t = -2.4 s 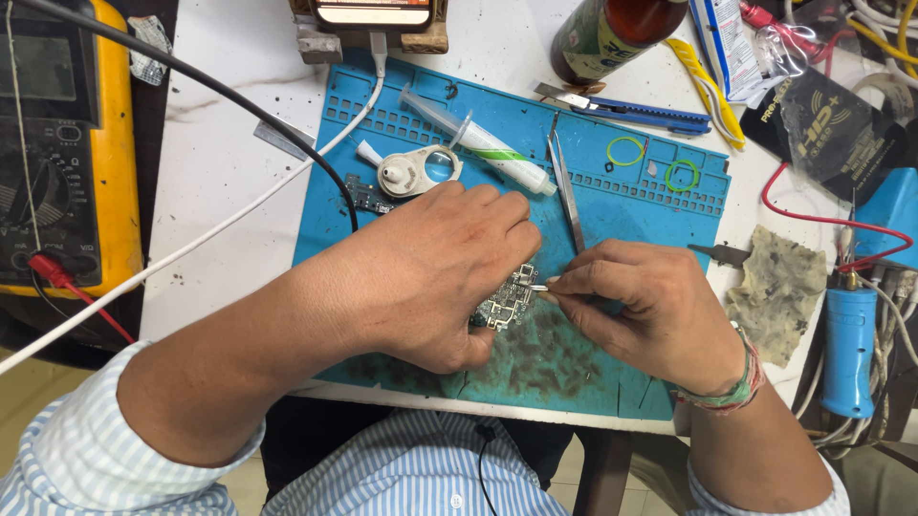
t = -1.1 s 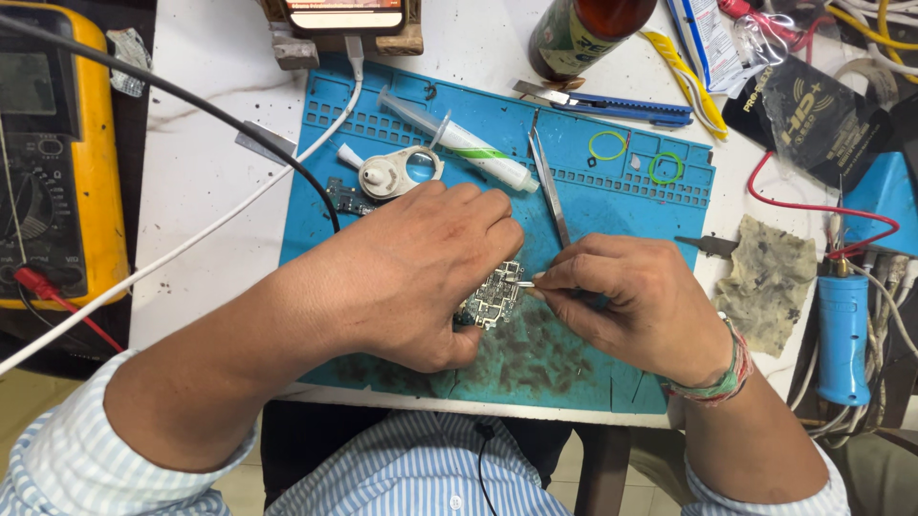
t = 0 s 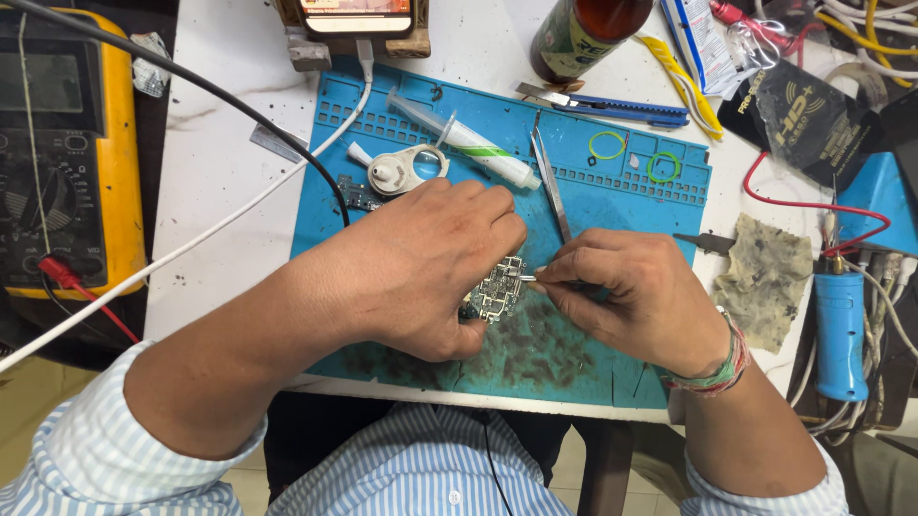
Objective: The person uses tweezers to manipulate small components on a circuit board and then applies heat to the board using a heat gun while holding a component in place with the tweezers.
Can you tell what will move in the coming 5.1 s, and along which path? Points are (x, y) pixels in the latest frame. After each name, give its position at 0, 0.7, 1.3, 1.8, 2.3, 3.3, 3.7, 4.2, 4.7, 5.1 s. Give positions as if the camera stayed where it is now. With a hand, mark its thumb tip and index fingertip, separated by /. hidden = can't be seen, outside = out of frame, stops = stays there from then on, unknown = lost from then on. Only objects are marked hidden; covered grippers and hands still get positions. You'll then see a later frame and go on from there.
curved perforated metal tweezers: (577, 284) (574, 284) (573, 283) (589, 266) (590, 264) (572, 284) stops
right hand: (549, 298)/(547, 282) (549, 299)/(546, 283) (548, 296)/(545, 282) (559, 273)/(566, 258) (560, 274)/(570, 262) (546, 297)/(546, 284) stops

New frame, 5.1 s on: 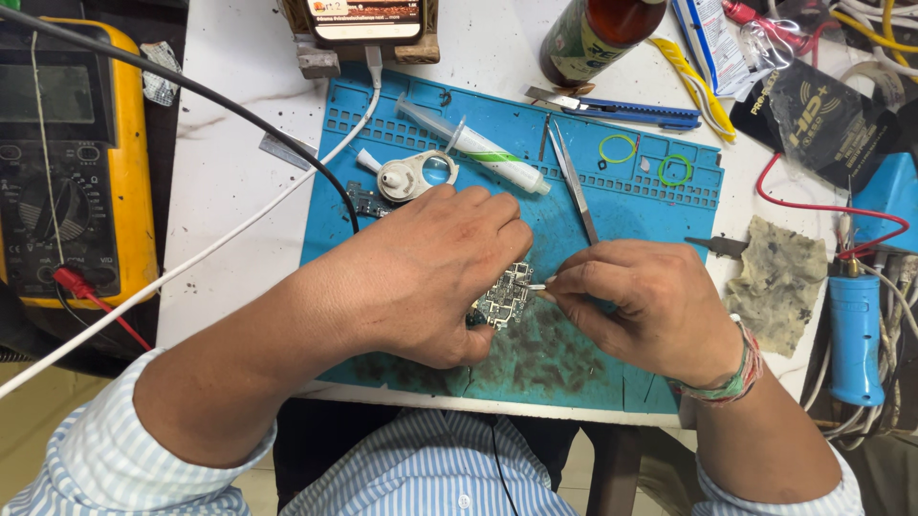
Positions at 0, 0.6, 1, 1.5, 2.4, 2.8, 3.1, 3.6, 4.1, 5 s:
curved perforated metal tweezers: (584, 294) (583, 294) (583, 293) (583, 294) (582, 296) (582, 296) (582, 294) (583, 295) (582, 294) (609, 261)
right hand: (559, 305)/(559, 292) (559, 306)/(557, 293) (557, 306)/(556, 293) (557, 305)/(556, 292) (558, 308)/(558, 295) (557, 306)/(559, 294) (557, 308)/(559, 295) (557, 308)/(558, 295) (558, 307)/(561, 294) (579, 270)/(589, 255)

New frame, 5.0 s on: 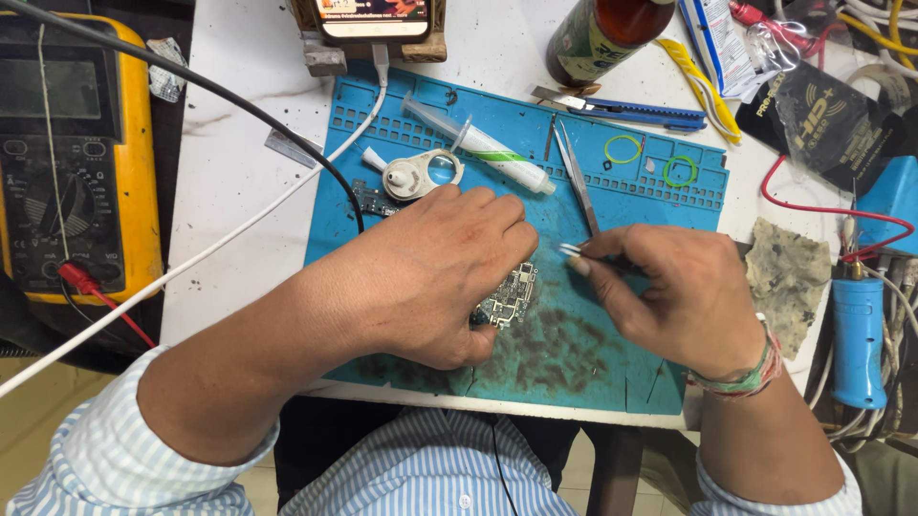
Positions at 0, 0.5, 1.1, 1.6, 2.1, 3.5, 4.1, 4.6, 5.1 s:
curved perforated metal tweezers: (612, 259) (638, 239) (642, 244) (649, 219) (670, 262) (602, 290) stops
left hand: (481, 332)/(498, 261) (494, 325)/(522, 244) (524, 246)/(480, 243) (493, 332)/(492, 250) (478, 317)/(481, 245) (473, 311)/(478, 255) stops
right hand: (582, 268)/(592, 254) (606, 232)/(627, 223) (615, 242)/(626, 235) (666, 228)/(655, 177) (622, 247)/(621, 220) (552, 305)/(546, 284) stops

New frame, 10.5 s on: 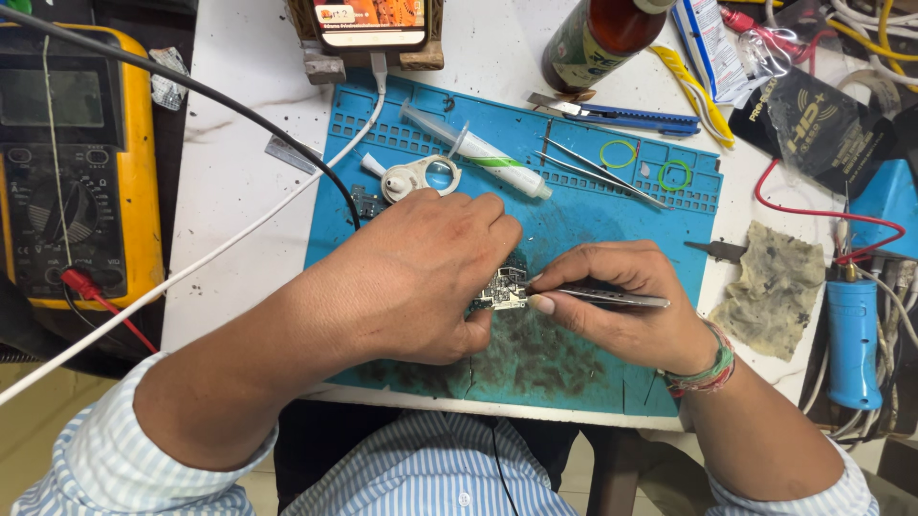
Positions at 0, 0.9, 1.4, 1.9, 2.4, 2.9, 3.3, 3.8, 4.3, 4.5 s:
curved perforated metal tweezers: (595, 295) (597, 294) (595, 294) (596, 295) (594, 297) (595, 297) (611, 272) (616, 262) stops
left hand: (470, 315)/(477, 257) (468, 311)/(477, 254) (468, 312)/(477, 255) (468, 311)/(475, 257) (466, 314)/(474, 256) (467, 312)/(476, 257) (484, 318)/(485, 247) outside/(542, 498) outside/(544, 512) outside/(539, 506)
right hand: (546, 306)/(543, 292) (545, 304)/(543, 290) (543, 305)/(541, 289) (543, 305)/(540, 292) (544, 306)/(542, 295) (546, 306)/(542, 295) (560, 274)/(559, 263) (565, 261)/(566, 248) stops

